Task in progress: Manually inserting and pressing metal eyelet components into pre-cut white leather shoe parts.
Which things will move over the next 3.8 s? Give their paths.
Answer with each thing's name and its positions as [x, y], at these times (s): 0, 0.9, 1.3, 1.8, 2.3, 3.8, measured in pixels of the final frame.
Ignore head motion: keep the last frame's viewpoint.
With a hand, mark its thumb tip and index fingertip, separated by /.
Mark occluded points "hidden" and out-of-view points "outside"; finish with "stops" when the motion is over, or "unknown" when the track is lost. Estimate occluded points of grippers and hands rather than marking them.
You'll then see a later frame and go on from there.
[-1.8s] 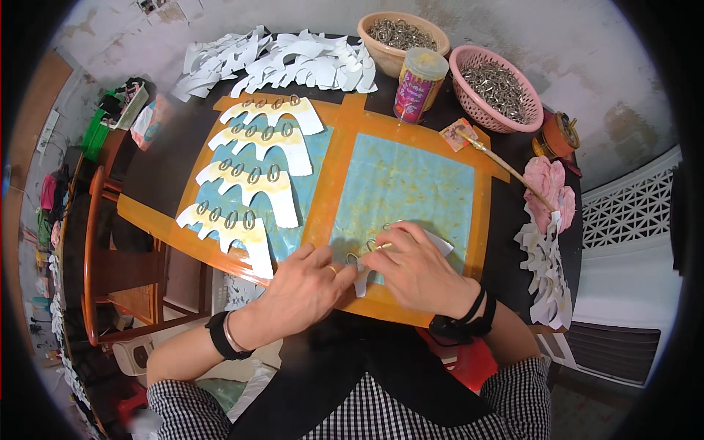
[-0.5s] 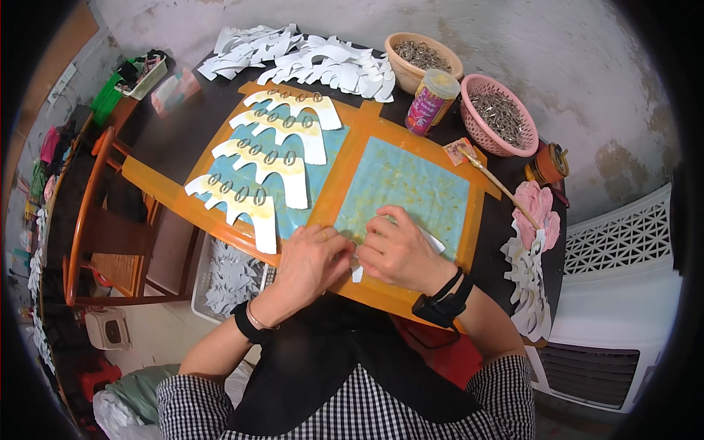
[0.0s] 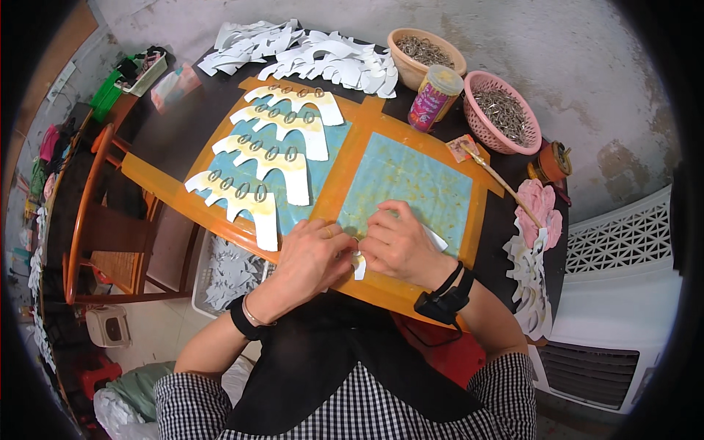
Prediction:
left hand: [347, 259]/[349, 251] [354, 258]/[354, 250] [348, 261]/[351, 254] [337, 273]/[351, 259] [356, 295]/[348, 267] [353, 307]/[353, 275]
right hand: [368, 253]/[375, 250] [370, 258]/[373, 255] [371, 260]/[374, 255] [373, 264]/[375, 264] [380, 279]/[374, 262] [376, 284]/[379, 278]

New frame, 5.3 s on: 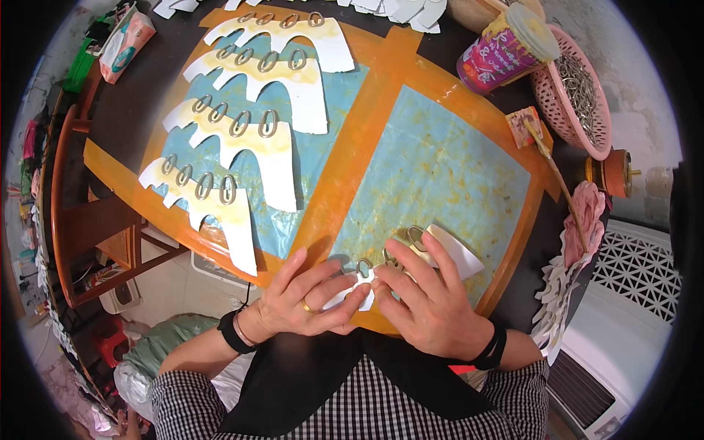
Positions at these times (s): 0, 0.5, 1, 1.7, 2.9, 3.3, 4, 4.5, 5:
white leather shoe part with metal eyelet loops: [372, 275] [372, 273] [372, 269] [377, 265] [349, 260] [338, 268] [364, 257] [363, 266] [366, 252]
left hand: [359, 321]/[360, 287] [360, 313]/[359, 285] [359, 315]/[348, 284] [364, 324]/[359, 282] [356, 283]/[337, 207] [347, 267]/[350, 241] [361, 263]/[368, 252] [358, 227]/[376, 244] [359, 232]/[366, 242]
right hand: [387, 302]/[394, 296] [387, 297]/[392, 292] [391, 296]/[392, 289] [383, 295]/[389, 282] [348, 274]/[363, 229] [358, 294]/[343, 287] [361, 273]/[385, 245] [362, 274]/[373, 264] [367, 253]/[376, 251]

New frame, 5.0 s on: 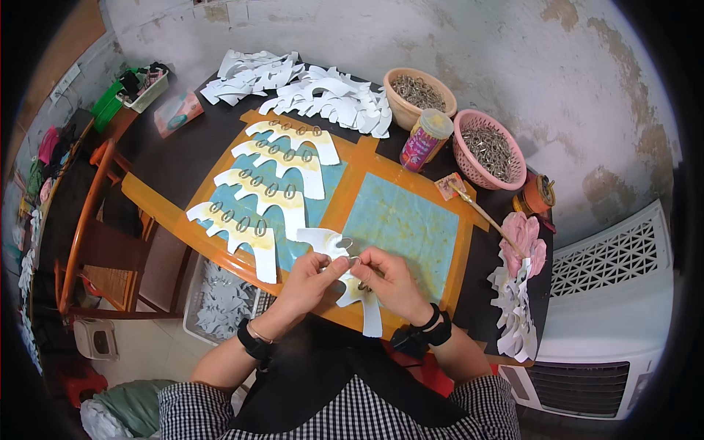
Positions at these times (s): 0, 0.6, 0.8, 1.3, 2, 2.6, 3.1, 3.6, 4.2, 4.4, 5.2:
white leather shoe part with metal eyelet loops: [349, 273] [347, 275] [341, 273] [347, 268] [350, 264] [349, 263] [349, 265] [352, 271] [359, 287] stops
left hand: [344, 255]/[348, 269] [337, 251]/[348, 267] [328, 241]/[341, 257] [314, 243]/[340, 245] [349, 282]/[342, 256] [358, 275]/[338, 246] [348, 270]/[318, 230] [352, 284]/[324, 242] [359, 297]/[365, 262] [358, 295]/[362, 280] [358, 295]/[361, 289]
right hand: [349, 271]/[356, 274] [345, 283]/[349, 278] [355, 277]/[351, 269] [355, 265]/[355, 264] [354, 265]/[362, 260] [354, 266]/[361, 263] [361, 261]/[358, 254] [363, 276]/[366, 271] [368, 288]/[371, 285] [370, 293]/[376, 289] [375, 288]/[375, 283]

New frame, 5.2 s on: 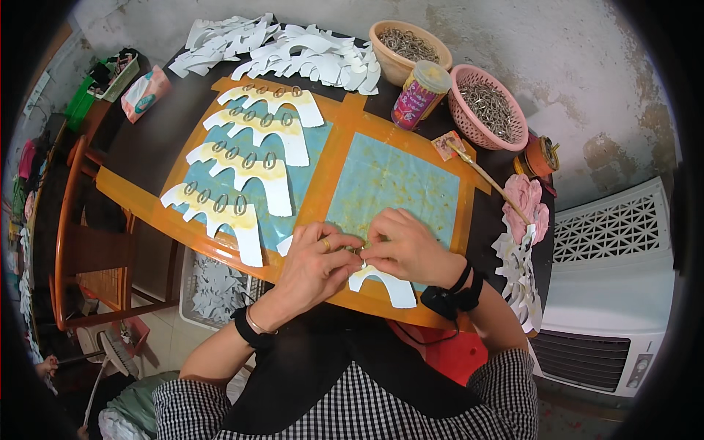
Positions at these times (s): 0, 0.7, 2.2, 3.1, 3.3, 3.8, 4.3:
right hand: [372, 261]/[372, 256] [384, 270]/[379, 265] [388, 272]/[381, 264] [380, 272]/[370, 264] [382, 266]/[373, 257] [382, 265]/[376, 260] [375, 276]/[365, 264]

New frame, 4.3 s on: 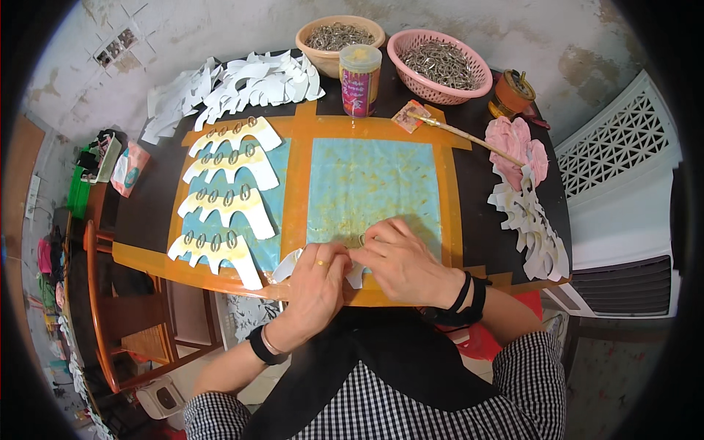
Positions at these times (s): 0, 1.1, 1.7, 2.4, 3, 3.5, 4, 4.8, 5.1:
left hand: [345, 271]/[347, 264] [336, 276]/[346, 264] [334, 283]/[344, 267] [332, 274]/[343, 261] [327, 270]/[347, 261] [325, 272]/[340, 262] [325, 276]/[341, 262] [318, 288]/[337, 272] [321, 295]/[340, 277]
right hand: [373, 268]/[358, 259] [378, 278]/[358, 265] [381, 282]/[354, 263] [381, 283]/[353, 264] [380, 278]/[353, 267] [375, 280]/[357, 266] [376, 282]/[354, 269] [378, 287]/[350, 266] [377, 288]/[351, 267]

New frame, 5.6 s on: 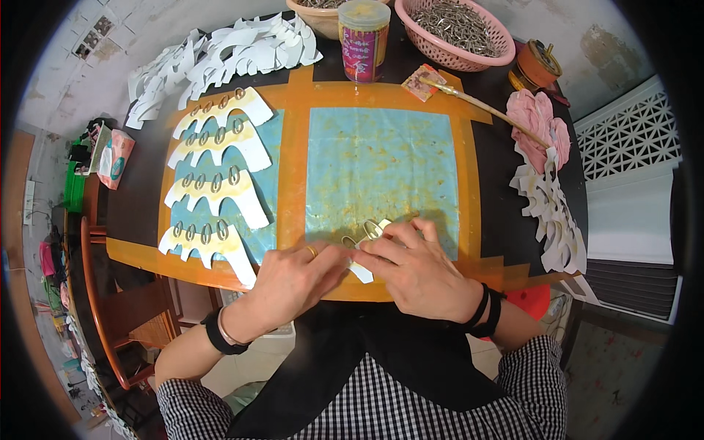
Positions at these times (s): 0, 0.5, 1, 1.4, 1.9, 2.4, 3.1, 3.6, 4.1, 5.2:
left hand: [333, 274]/[339, 257] [346, 264]/[352, 249] [338, 264]/[349, 248] [343, 268]/[355, 251] [341, 270]/[349, 267] [332, 274]/[331, 276] [337, 273]/[339, 257] [344, 270]/[345, 257] [347, 261]/[347, 250] [346, 275]/[351, 258]
right hand: [388, 273]/[362, 255] [391, 269]/[369, 258] [389, 270]/[360, 254] [388, 270]/[360, 252] [386, 269]/[363, 254] [381, 273]/[361, 256] [380, 268]/[360, 256] [382, 251]/[371, 245] [371, 258]/[368, 251] [378, 266]/[375, 261]

